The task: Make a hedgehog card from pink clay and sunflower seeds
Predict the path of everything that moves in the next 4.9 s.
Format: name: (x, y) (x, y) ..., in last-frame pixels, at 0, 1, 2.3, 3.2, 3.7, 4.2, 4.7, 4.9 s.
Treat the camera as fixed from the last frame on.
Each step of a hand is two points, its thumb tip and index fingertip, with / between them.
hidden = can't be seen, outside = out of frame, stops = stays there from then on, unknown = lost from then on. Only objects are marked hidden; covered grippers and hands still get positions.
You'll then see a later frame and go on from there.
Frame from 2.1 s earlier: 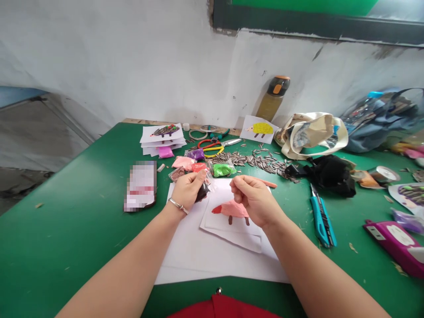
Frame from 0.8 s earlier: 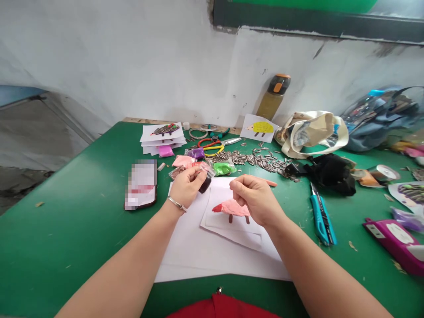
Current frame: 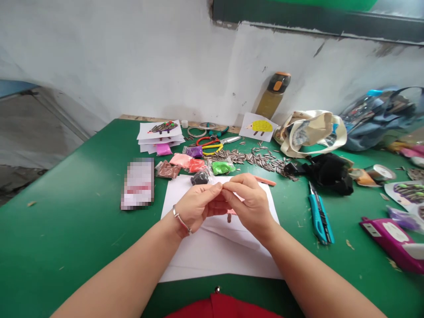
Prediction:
left hand: (225, 182)/(231, 197) (228, 188)/(227, 194) (226, 187)/(221, 194) (227, 191)/(224, 194) (227, 186)/(225, 198) (220, 178)/(220, 190) stops
right hand: (226, 190)/(220, 191) (227, 187)/(218, 185) (223, 191)/(216, 187) (224, 190)/(218, 185) (225, 192)/(219, 191) (229, 185)/(225, 192) (229, 184)/(227, 187) (238, 174)/(233, 186)

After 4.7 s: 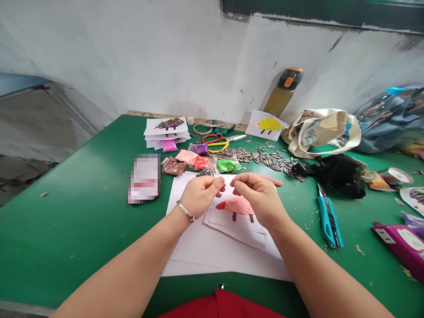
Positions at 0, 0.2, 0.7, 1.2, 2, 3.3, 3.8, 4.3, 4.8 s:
left hand: (226, 178)/(226, 191) (227, 179)/(225, 191) (224, 177)/(224, 189) (223, 180)/(222, 192) (222, 195)/(219, 197) (215, 191)/(213, 198) stops
right hand: (236, 182)/(233, 185) (245, 172)/(240, 184) (239, 182)/(238, 181) (236, 183)/(233, 181) (238, 182)/(236, 183) (226, 194)/(228, 198) (226, 197)/(222, 198) stops

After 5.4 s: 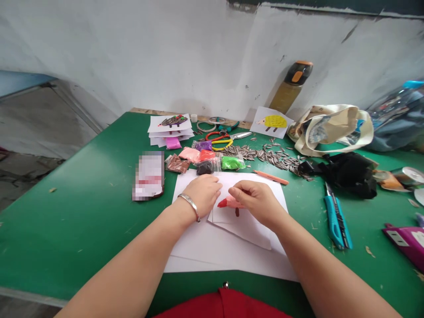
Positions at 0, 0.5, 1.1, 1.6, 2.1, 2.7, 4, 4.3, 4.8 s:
right hand: (232, 191)/(234, 201) (233, 192)/(225, 196) (232, 195)/(232, 204) (232, 196)/(232, 204) (234, 197)/(225, 200) (227, 200)/(221, 206) (233, 204)/(222, 208) stops

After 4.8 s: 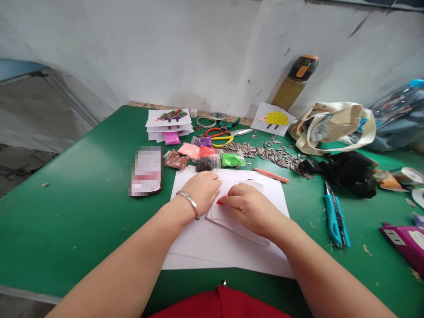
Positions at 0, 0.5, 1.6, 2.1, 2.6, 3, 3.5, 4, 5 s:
card with pink clay hedgehog: (235, 205) (235, 205) (241, 199) (242, 196) (241, 197) (235, 200) stops
striped sunflower seed: (251, 180) (251, 180) (251, 180) (251, 180) (251, 180) (251, 179) (258, 170) (258, 169) (237, 188)
right hand: (230, 202)/(220, 206) (234, 200)/(222, 205) (265, 187)/(251, 186) (270, 187)/(258, 185) (267, 189)/(257, 190) (259, 178)/(249, 177) (267, 173)/(261, 173) (265, 177)/(259, 175) (245, 190)/(238, 189)

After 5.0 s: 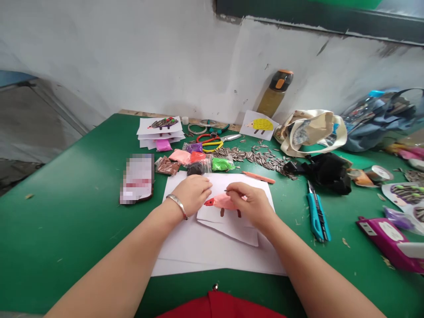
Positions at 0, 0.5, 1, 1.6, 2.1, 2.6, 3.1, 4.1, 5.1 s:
striped sunflower seed: (226, 191) (219, 197) (229, 190) (225, 195) (213, 199) stops
left hand: (210, 190)/(211, 194) (210, 191)/(212, 192) (210, 194)/(204, 201) stops
right hand: (233, 192)/(227, 192) (223, 196)/(219, 201) (237, 191)/(230, 189) (233, 195)/(225, 196) (221, 196)/(215, 200) (219, 199)/(216, 201) (219, 199)/(216, 204) (222, 197)/(224, 205) (236, 171)/(230, 161)

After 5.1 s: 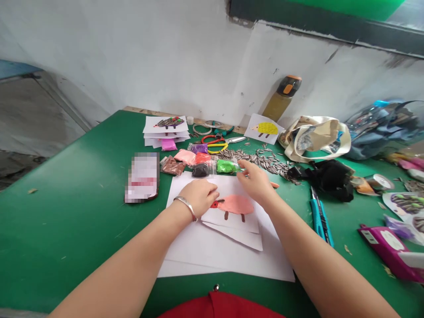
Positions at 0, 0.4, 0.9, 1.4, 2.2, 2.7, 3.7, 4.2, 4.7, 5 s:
bag of green clay: (227, 166) (218, 165) (218, 167) (221, 170) (216, 173) (216, 173) (216, 168) (214, 165) stops
bag of red clay: (203, 158) (203, 158) (203, 158) (203, 158) (203, 158) (203, 158) (215, 155) stops
left hand: (217, 193)/(210, 201) (217, 192)/(210, 201) (216, 192)/(211, 200) (216, 192)/(210, 200) (216, 192)/(213, 197) (218, 189)/(220, 189) (215, 187)/(219, 179) (215, 187)/(216, 176) (214, 188)/(216, 183) (214, 189)/(215, 186)
right hand: (241, 174)/(236, 163) (240, 164)/(228, 160) (216, 157)/(212, 160) (233, 160)/(225, 162) (211, 157)/(207, 158) (218, 162)/(214, 162) (231, 162)/(226, 165) (231, 170)/(225, 171) (232, 170)/(228, 173) (239, 172)/(230, 173)

